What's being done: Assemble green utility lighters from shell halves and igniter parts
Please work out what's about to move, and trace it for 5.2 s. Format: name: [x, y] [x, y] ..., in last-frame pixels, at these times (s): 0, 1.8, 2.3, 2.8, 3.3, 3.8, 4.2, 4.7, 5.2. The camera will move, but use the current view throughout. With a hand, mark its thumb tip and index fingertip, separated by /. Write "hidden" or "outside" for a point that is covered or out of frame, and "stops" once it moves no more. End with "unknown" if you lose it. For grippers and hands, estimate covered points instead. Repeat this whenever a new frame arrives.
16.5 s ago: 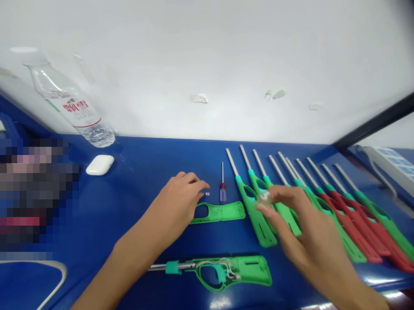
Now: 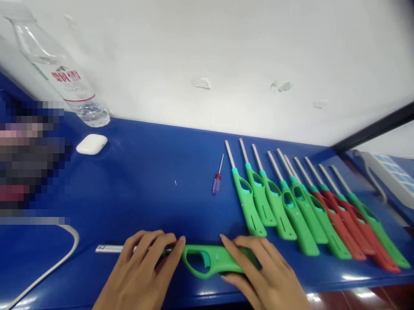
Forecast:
green lighter body with igniter and metal tube: [208, 261] [220, 274] [205, 261] [183, 245] [167, 230] [167, 225] [169, 225] [169, 225] hidden
green shell half cover: [217, 259] [228, 275] hidden hidden hidden hidden hidden hidden hidden
tiny silver screw: [175, 183] [175, 183] [175, 183] [175, 183] [169, 178] [189, 186] [200, 211] [200, 215] [199, 217]
right hand: [231, 272]/[221, 240] [245, 278]/[223, 256] [236, 266]/[220, 251] [223, 240]/[215, 230] [171, 188]/[177, 179] [187, 189]/[194, 199] [204, 212]/[202, 218] [206, 217]/[203, 221] [204, 216]/[204, 220]

